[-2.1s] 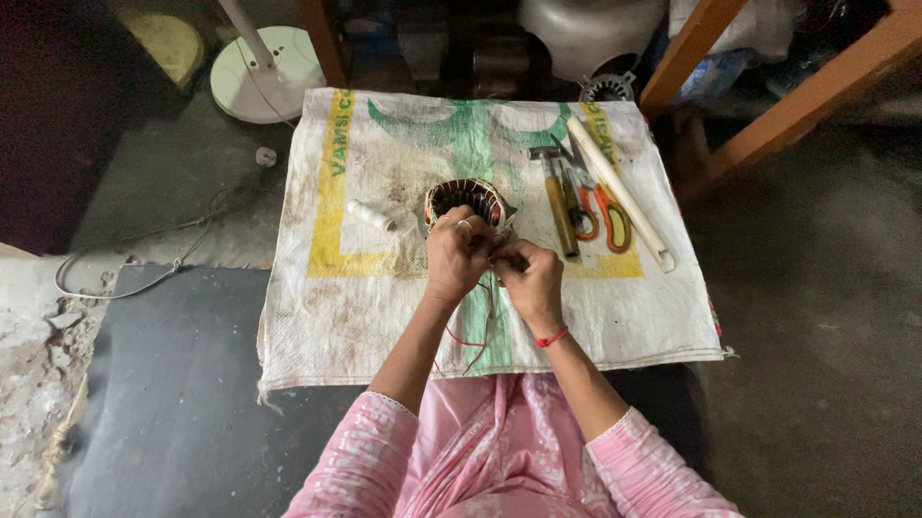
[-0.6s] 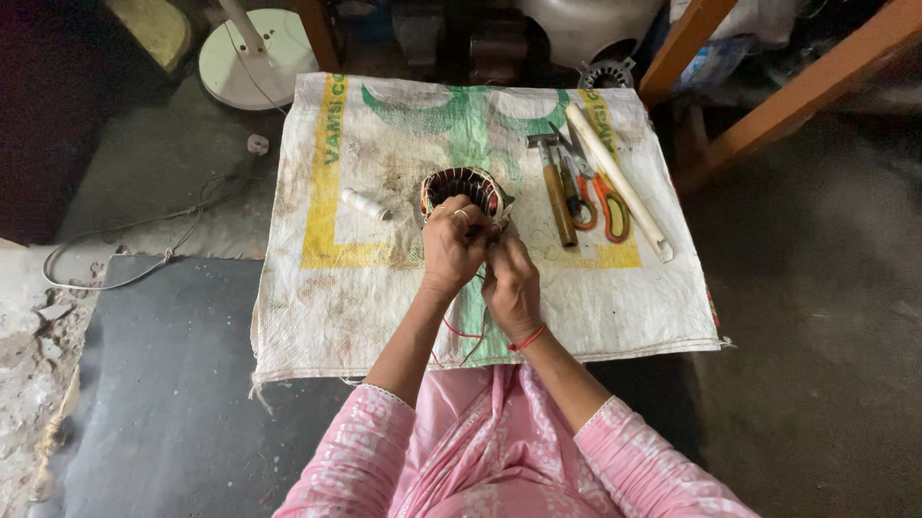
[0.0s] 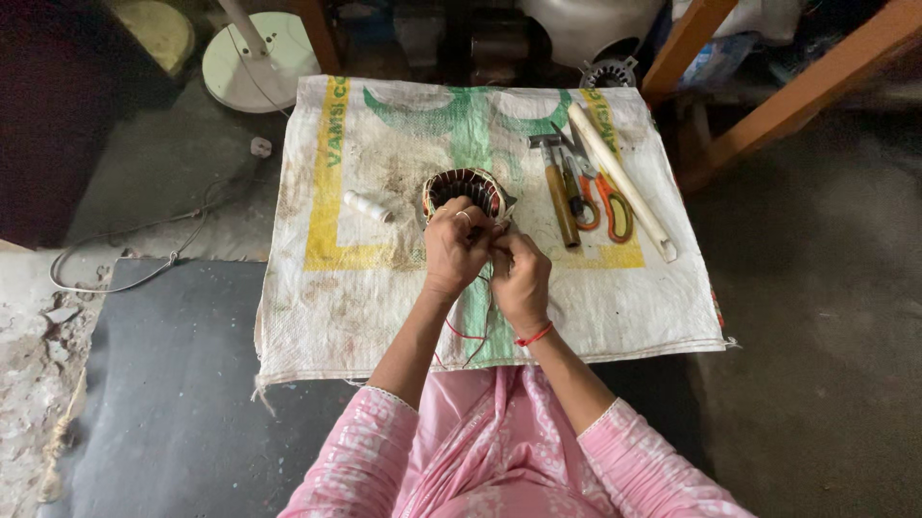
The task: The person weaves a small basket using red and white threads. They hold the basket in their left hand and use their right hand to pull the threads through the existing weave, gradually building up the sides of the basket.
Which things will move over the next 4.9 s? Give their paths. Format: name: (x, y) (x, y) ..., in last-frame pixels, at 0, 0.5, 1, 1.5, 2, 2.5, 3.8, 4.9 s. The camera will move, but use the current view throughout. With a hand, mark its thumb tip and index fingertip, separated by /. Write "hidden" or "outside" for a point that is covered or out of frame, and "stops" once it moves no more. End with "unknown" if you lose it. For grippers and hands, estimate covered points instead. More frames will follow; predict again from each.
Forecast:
right hand: (500, 248)/(496, 240) (498, 247)/(502, 244) (500, 248)/(514, 240) (466, 216)/(444, 213) (478, 212)/(452, 215) (475, 224)/(474, 215) (480, 227)/(463, 231) (469, 217)/(477, 202)

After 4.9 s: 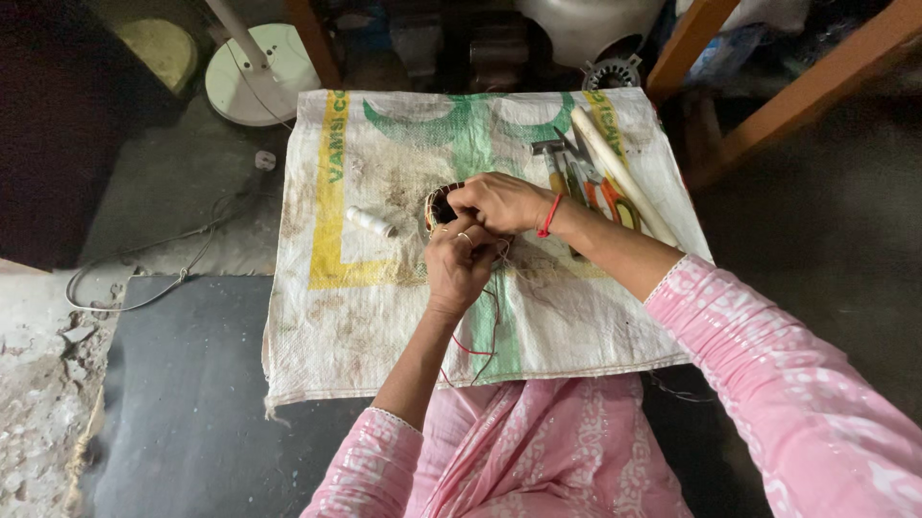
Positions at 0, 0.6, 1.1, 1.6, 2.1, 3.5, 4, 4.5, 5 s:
white thread: (506, 252) (506, 252) (503, 252) (503, 245) (506, 252) (501, 245) (541, 274) (531, 259) (504, 234)
right hand: (472, 227)/(480, 213) (486, 219)/(475, 210) (484, 216)/(483, 207) (481, 225)/(463, 222) (505, 236)/(496, 237) (502, 257)/(501, 251) (559, 283)/(560, 283) (550, 252)/(553, 255) (503, 235)/(506, 239)

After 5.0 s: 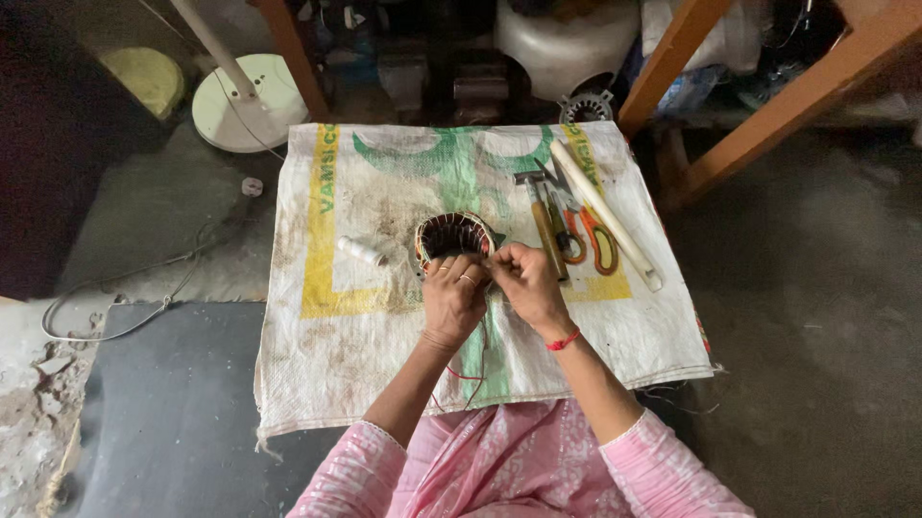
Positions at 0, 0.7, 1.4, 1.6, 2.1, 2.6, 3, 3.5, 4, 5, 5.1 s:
white thread: (491, 263) (492, 267) (527, 283) (529, 294) (508, 291) (508, 290) (506, 288) (503, 289) (504, 285) (495, 273) (496, 270)
right hand: (491, 264)/(493, 267) (494, 269)/(495, 267) (549, 280)/(550, 281) (554, 299)/(560, 307) (520, 308)/(525, 311) (518, 309)/(520, 309) (512, 306)/(511, 308) (502, 302)/(507, 308) (507, 296)/(509, 301) (496, 285)/(498, 282) (497, 284)/(499, 280)

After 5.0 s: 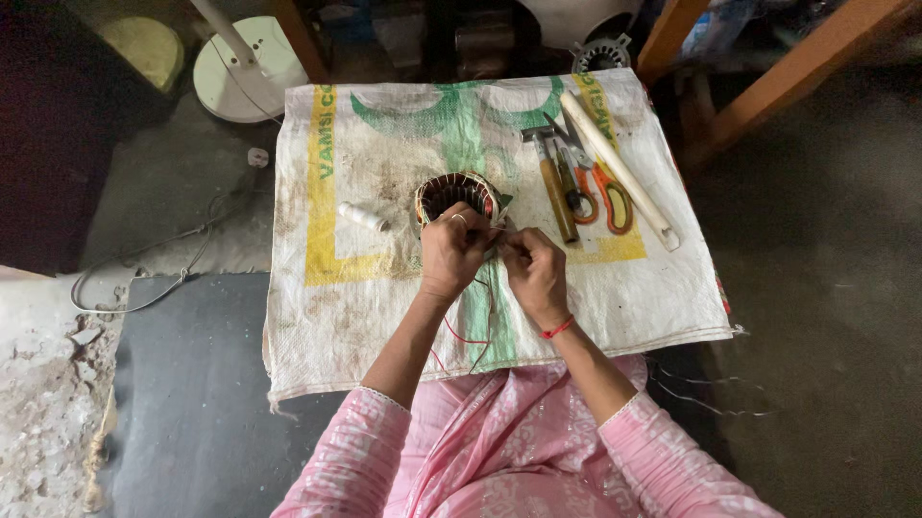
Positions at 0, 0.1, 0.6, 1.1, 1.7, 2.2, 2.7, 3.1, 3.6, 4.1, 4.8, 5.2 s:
white thread: (503, 235) (504, 231) (502, 230) (497, 234) (499, 234) (496, 236) (497, 240) (498, 240) (511, 250) (524, 238) (495, 213) (496, 218)
right hand: (504, 247)/(506, 244) (505, 245)/(507, 242) (504, 239)/(506, 238) (499, 244)/(501, 241) (509, 247)/(502, 235) (505, 242)/(501, 235) (501, 241)/(506, 239) (506, 242)/(505, 236) (516, 252)/(525, 249) (547, 244)/(552, 233) (500, 217)/(502, 207) (512, 241)/(497, 209)

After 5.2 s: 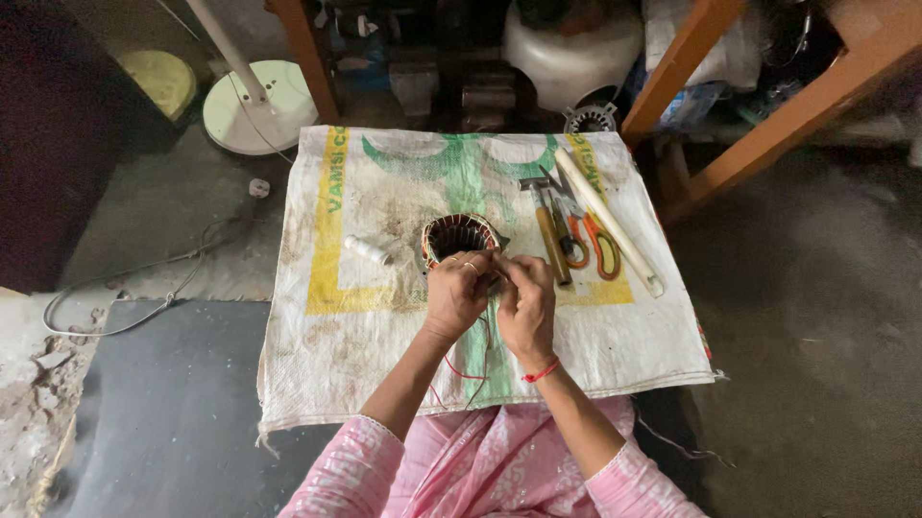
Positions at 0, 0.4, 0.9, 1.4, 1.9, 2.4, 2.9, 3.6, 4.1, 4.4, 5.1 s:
white thread: (496, 259) (501, 257) (499, 253) (506, 273) (506, 272) (510, 271) (507, 268) (505, 269) (508, 271) (512, 263) (508, 272)
right hand: (510, 282)/(497, 251) (507, 265)/(504, 257) (495, 257)/(494, 239) (514, 251)/(517, 251) (509, 261)/(508, 260) (520, 253)/(522, 247) (520, 251)/(520, 248) (525, 251)/(510, 247) (512, 250)/(516, 263) (525, 251)/(527, 251) (529, 264)/(520, 259)

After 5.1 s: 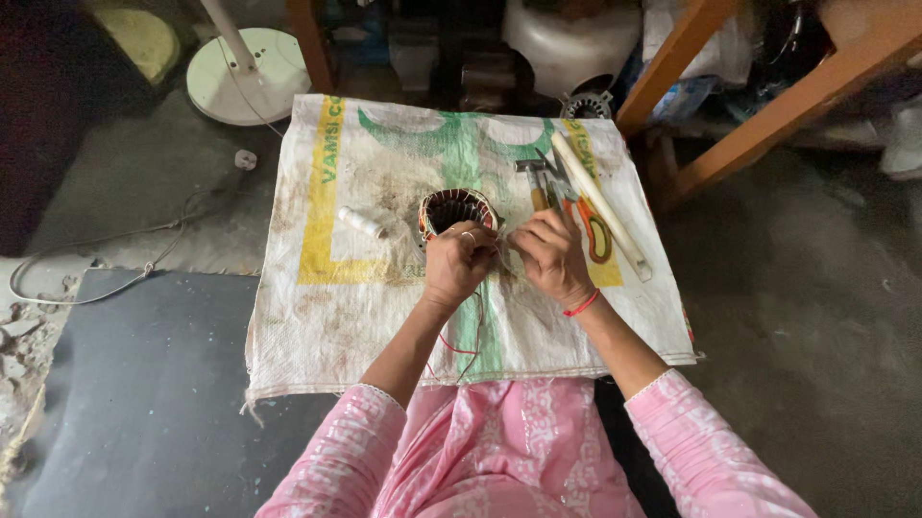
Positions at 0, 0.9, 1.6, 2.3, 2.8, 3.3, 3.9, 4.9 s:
white thread: (503, 250) (499, 246) (505, 251) (501, 249) (504, 259) (503, 253) (512, 276) (602, 294)
right hand: (523, 244)/(515, 238) (520, 244)/(506, 233) (529, 232)/(532, 228) (518, 245)/(517, 243) (539, 231)/(546, 223) (519, 249)/(520, 246) (556, 252)/(555, 254) (776, 208)/(767, 223)

